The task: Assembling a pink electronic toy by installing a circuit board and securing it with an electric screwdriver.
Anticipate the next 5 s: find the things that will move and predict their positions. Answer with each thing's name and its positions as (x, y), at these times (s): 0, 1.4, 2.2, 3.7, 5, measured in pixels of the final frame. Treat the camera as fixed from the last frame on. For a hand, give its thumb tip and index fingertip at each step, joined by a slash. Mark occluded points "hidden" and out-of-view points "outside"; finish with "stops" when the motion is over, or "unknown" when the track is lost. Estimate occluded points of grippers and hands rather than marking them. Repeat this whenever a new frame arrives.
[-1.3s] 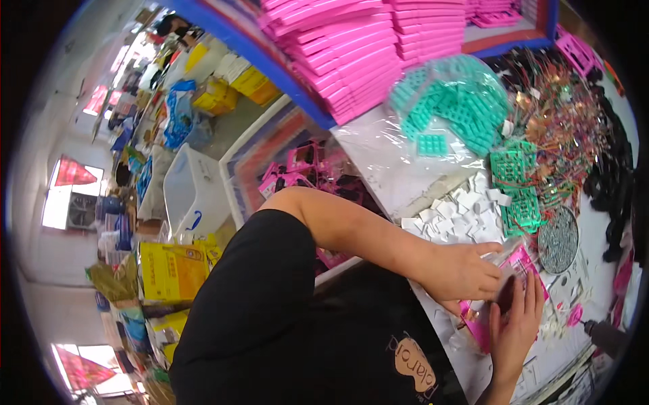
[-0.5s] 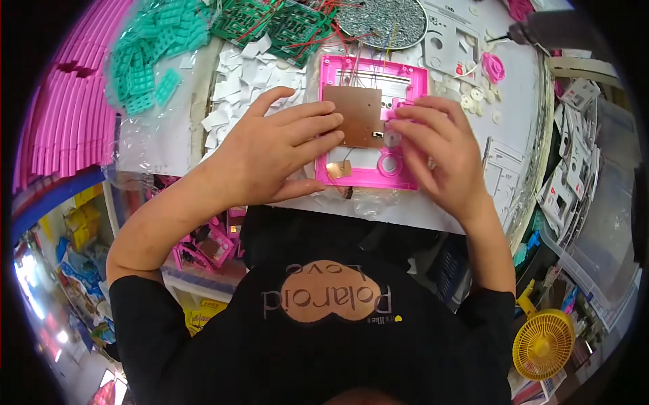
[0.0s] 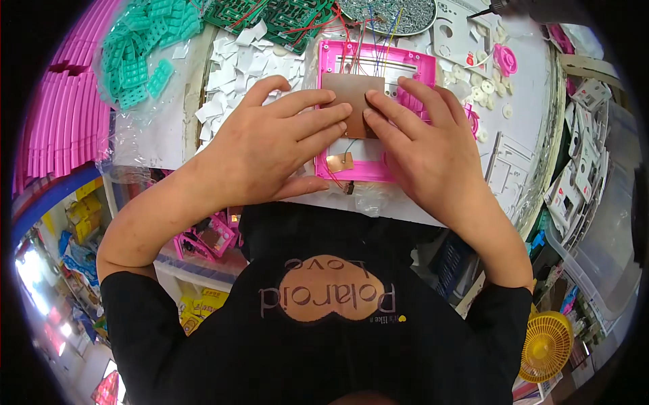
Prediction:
dark gray electric screwdriver: (548, 8) (548, 8) (548, 8) outside (571, 217)
left hand: (305, 180)/(341, 126) (308, 177)/(347, 132) (307, 174)/(339, 134) outside (379, 155)/(386, 148)
right hand: (401, 146)/(378, 110) (387, 153)/(370, 103) (365, 141)/(353, 95) unknown

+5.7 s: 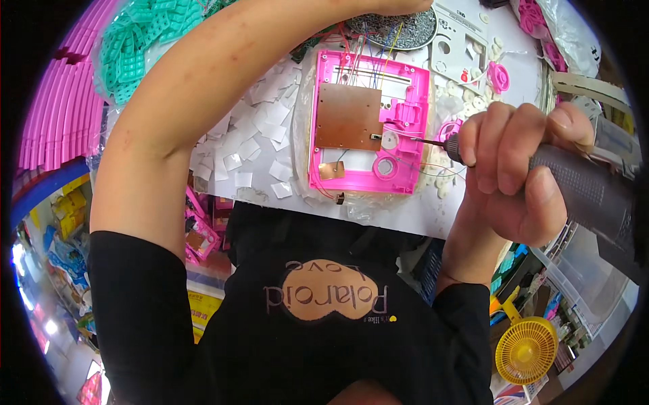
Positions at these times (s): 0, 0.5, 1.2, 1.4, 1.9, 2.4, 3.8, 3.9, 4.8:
dark gray electric screwdriver: (568, 184) (563, 186) (524, 116) (512, 112) (546, 215) (533, 220) (517, 196) (520, 194) (497, 82)
left hand: (419, 2)/outside (337, 146)/(335, 141) (321, 167)/(314, 161) (322, 171)/(316, 162) (339, 173)/(331, 163) (342, 183)/(330, 174) (330, 159)/(324, 152) (330, 156)/(324, 149) (306, 174)/(310, 154)
right hand: (540, 197)/(566, 103) (531, 205)/(553, 109) (436, 105)/(435, 53) (392, 99)/(414, 79) (503, 287)/(541, 165) (474, 293)/(494, 188) (386, 231)/(392, 128) (392, 231)/(395, 121) (371, 80)/(336, 25)

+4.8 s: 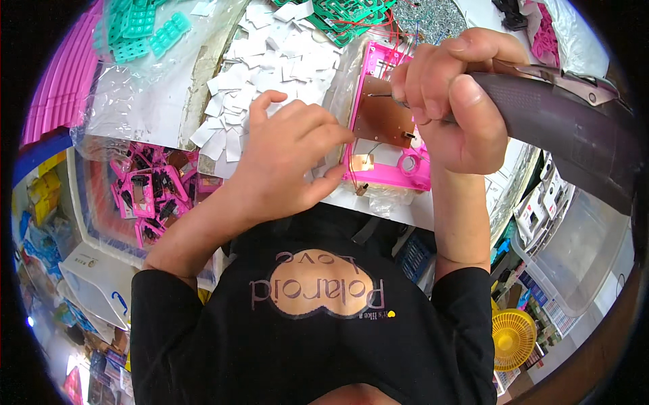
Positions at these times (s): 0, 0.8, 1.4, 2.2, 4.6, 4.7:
dark gray electric screwdriver: (532, 113) (523, 107) (549, 120) (600, 93) (597, 105) (589, 101)
left hand: (331, 161)/(344, 143) (352, 163)/(367, 155) (331, 116)/(347, 100) (337, 155)/(340, 129) (343, 157)/(355, 131) (382, 76)/(383, 61)
right hand: (470, 96)/(458, 39) (454, 93)/(448, 39) (506, 125)/(496, 26) (368, 133)/(383, 111) unknown

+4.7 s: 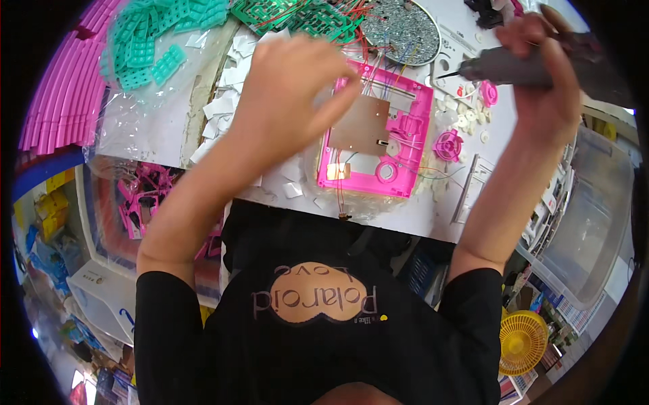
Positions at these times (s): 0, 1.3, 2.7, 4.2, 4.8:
dark gray electric screwdriver: (542, 67) (553, 154) (487, 89) hidden (559, 75)
left hand: (351, 90)/(351, 76) (358, 141)/(360, 135) (339, 177)/(339, 148) (309, 153)/(304, 149) (335, 170)/(338, 173)
right hand: (563, 56)/(544, 14) (516, 165)/(537, 96) (390, 75)/(403, 46) (354, 174)/(348, 158) (353, 171)/(351, 164)

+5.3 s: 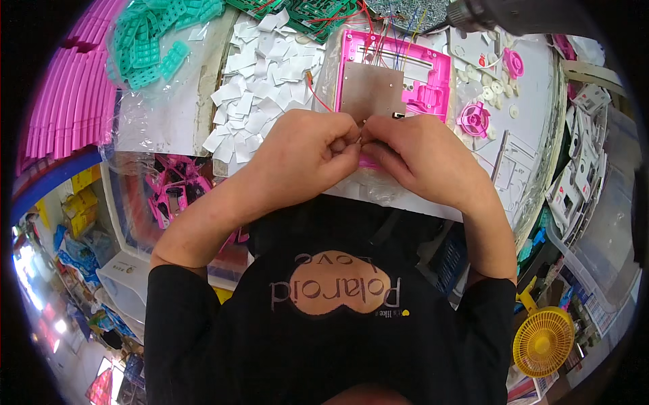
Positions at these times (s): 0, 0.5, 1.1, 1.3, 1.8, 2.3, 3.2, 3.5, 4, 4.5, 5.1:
small copper-colored board: (361, 143) (363, 144) (365, 142) (366, 146) (378, 133) (361, 140) (358, 136) (355, 134) (355, 132) (357, 132) hidden
small switch on red wires: (308, 78) (308, 78) (308, 78) (308, 78) (308, 78) hidden hidden hidden (300, 78) (352, 108) (412, 151)
white adhesive backing paper: hidden hidden (360, 141) (362, 142) (367, 135) (372, 127) (320, 91) (314, 94) hidden hidden hidden
left hand: (354, 147)/(350, 143) (351, 152)/(350, 146) (349, 146)/(349, 141) (354, 144)/(352, 144) (366, 140)/(366, 137) (360, 130)/(369, 118) (324, 95)/(333, 87) (317, 99)/(326, 91) (302, 83)/(310, 74) (310, 90)/(319, 80) (394, 161)/(400, 147)
right hand: (370, 149)/(372, 140) (370, 149)/(376, 143) (370, 148)/(380, 145) (370, 149)/(378, 143) (382, 149)/(387, 132) (366, 149)/(367, 142) (369, 150)/(371, 147) (366, 152)/(367, 144) (370, 157)/(366, 129) (372, 180)/(360, 138) (409, 161)/(415, 139)

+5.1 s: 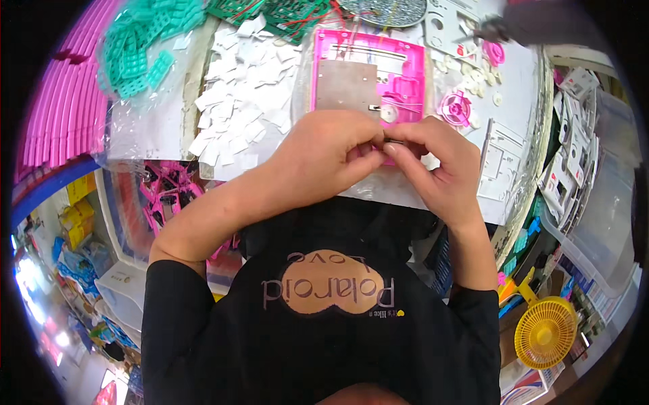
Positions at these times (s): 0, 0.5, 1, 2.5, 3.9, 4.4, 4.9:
small switch on red wires: (386, 141) (407, 148) (399, 164) (404, 162) stops
left hand: (373, 154)/(378, 140) (324, 161)/(345, 136) (317, 161)/(336, 138) (360, 19)/(346, 16) (325, 56)/(316, 48) (335, 9)/(328, 3) (368, 45)/(372, 37)
right hand: (387, 152)/(391, 130) (404, 155)/(403, 141) (400, 170)/(405, 160) (364, 59)/(372, 58) (358, 50)/(372, 50) (343, 107)/(333, 92) (391, 34)/(374, 14)

